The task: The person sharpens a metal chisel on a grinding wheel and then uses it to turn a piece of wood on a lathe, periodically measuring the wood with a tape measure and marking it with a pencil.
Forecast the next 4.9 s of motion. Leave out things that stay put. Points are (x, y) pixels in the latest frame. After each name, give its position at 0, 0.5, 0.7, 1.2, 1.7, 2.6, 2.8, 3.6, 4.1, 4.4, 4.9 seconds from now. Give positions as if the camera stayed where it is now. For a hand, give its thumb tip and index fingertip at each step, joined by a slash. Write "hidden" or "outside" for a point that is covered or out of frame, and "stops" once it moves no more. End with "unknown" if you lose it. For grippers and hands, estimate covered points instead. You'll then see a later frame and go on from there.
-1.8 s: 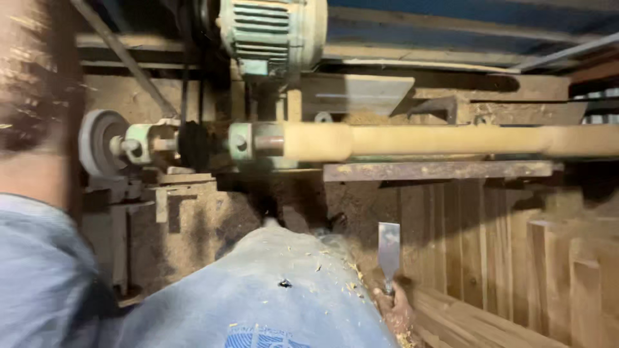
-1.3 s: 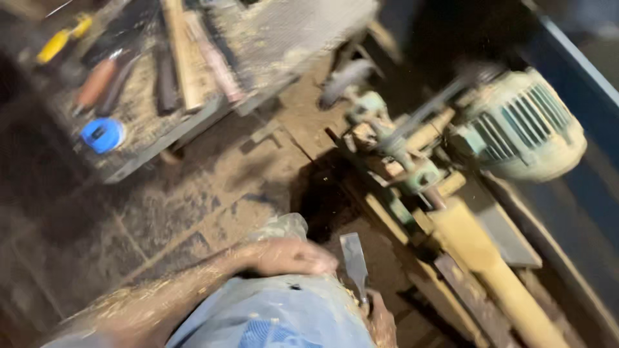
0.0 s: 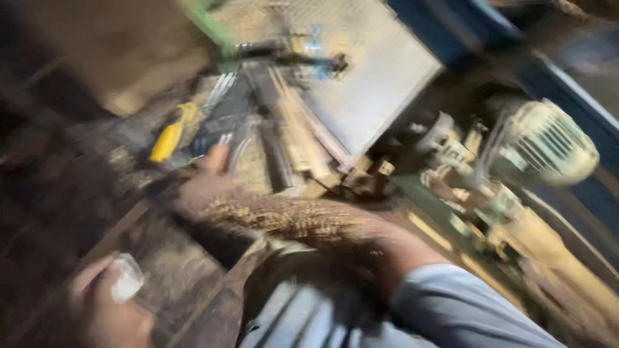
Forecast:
blue tape measure: (125, 277) (380, 296) outside outside outside outside outside outside (597, 312) (593, 312) (590, 314)
white pen with blue tip: hidden hidden hidden outside outside outside outside (533, 317) (552, 293) (545, 278) (546, 280)
long partly turned wooden workpiece: (580, 285) (580, 285) (580, 285) (568, 315) (594, 322) (606, 319) (606, 319) outside (613, 320) (594, 313) (596, 315)
left hand: (123, 268)/(109, 256) (319, 265)/(315, 232) (446, 297)/(446, 261) (524, 244)/(506, 240) (540, 235)/(540, 225) (515, 252)/(528, 241) (514, 251)/(531, 243) outside/(577, 308) (515, 309)/(514, 289) (513, 308)/(507, 288) (510, 309)/(505, 289)
right hand: (131, 263)/(115, 229) (315, 264)/(296, 239) (448, 318)/(433, 286) outside outside outside outside (552, 318)/(543, 306) (550, 290)/(570, 281) (550, 287)/(544, 271) (546, 289)/(547, 272)

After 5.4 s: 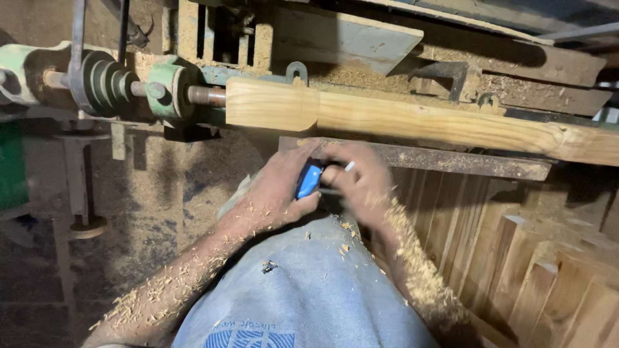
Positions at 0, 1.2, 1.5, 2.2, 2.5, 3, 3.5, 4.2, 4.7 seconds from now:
blue tape measure: (309, 181) (229, 104) (230, 103) (228, 106) (228, 105) (226, 112) (227, 113) (228, 110) (233, 107)
white pen with blue tip: (349, 167) (549, 146) (551, 145) (547, 147) (547, 149) (476, 165) (418, 184) (395, 141) (375, 147)
left hand: (312, 198)/(313, 143) (239, 110)/(230, 103) (234, 110)/(228, 103) (234, 117)/(228, 106) (231, 123)/(230, 106) (236, 122)/(230, 108) (239, 119)/(232, 109) stops
right hand: (326, 176)/(327, 156) (530, 136)/(539, 127) (535, 137)/(539, 131) (531, 140)/(534, 132) (532, 138)/(538, 130) (481, 151)/(486, 131) (399, 173)/(392, 159) (357, 177)/(377, 130) (349, 131)/(354, 125)

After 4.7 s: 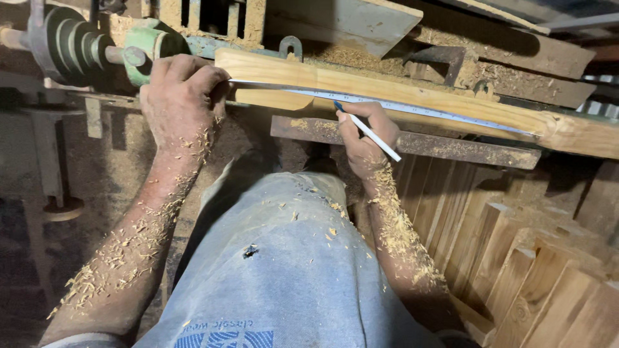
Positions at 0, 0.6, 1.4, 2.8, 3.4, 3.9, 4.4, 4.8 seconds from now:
white pen with blue tip: (368, 132) (366, 130) (366, 130) (377, 131) (389, 129) (385, 130) (385, 131) (411, 142)
right hand: (343, 114)/(348, 108) (340, 112)/(346, 108) (340, 112)/(345, 107) (351, 113)/(354, 112) (365, 111)/(368, 109) (359, 112)/(364, 109) (361, 113)/(366, 111) (400, 120)/(406, 109)

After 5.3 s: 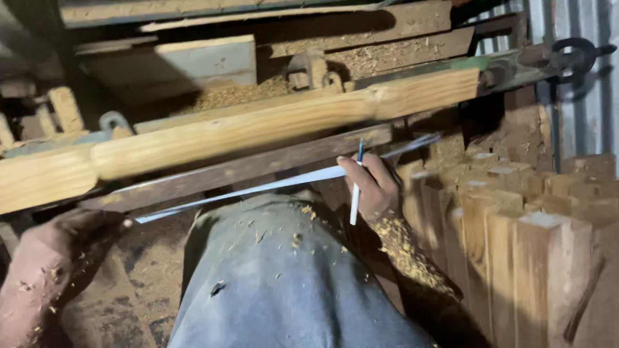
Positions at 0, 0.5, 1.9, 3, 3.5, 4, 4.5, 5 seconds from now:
blue tape measure: (121, 224) (255, 117) (256, 112) (237, 118) stops
white pen with blue tip: (357, 184) (438, 95) (433, 92) (415, 112) (410, 111) stops
left hand: (111, 238)/(118, 217) (248, 121)/(239, 117) (236, 118)/(233, 123) stops
right hand: (346, 172)/(344, 157) (424, 90)/(428, 82) (419, 88)/(424, 80) (398, 104)/(395, 98) (388, 104)/(390, 100) stops

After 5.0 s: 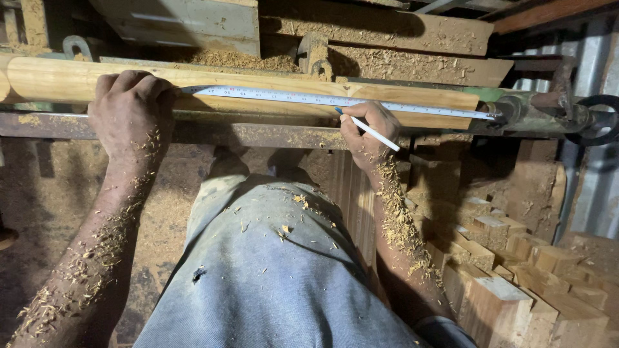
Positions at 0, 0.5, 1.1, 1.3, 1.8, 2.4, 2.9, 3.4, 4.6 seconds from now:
white pen with blue tip: (368, 130) (389, 128) (367, 130) (366, 129) (367, 128) (364, 128) (353, 127) (354, 126) (342, 126)
right hand: (345, 115)/(349, 112) (366, 112)/(367, 106) (343, 115)/(348, 112) (343, 115)/(348, 113) (343, 114)/(347, 112) (339, 118)/(344, 115) (329, 113)/(335, 110) (328, 113)/(334, 111) (317, 112)/(323, 108)

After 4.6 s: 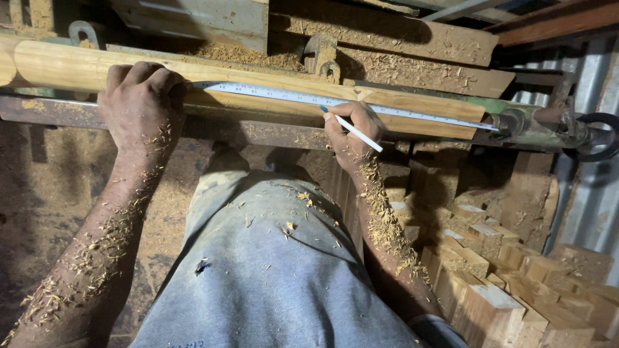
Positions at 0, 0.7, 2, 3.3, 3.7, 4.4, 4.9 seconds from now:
blue tape measure: (181, 85) (182, 82) (131, 109) (116, 126) (124, 127) (161, 137) (94, 93)
white pen with blue tip: (352, 130) (371, 147) (391, 113) (292, 151) (273, 145) (337, 184) (379, 138)
long partly turned wooden workpiece: (244, 89) (244, 89) (244, 89) (207, 92) (231, 102) (253, 109) (251, 108)
left hand: (180, 89)/(174, 84) (181, 84)/(173, 82) (131, 115)/(127, 117) (136, 136)/(131, 125) (138, 139)/(131, 135) (156, 136)/(147, 134) (123, 125)/(119, 118)
right hand: (328, 114)/(334, 111) (353, 126)/(360, 120) (368, 89)/(383, 73) (303, 140)/(310, 113) (285, 137)/(292, 115) (314, 157)/(315, 156) (374, 113)/(374, 113)

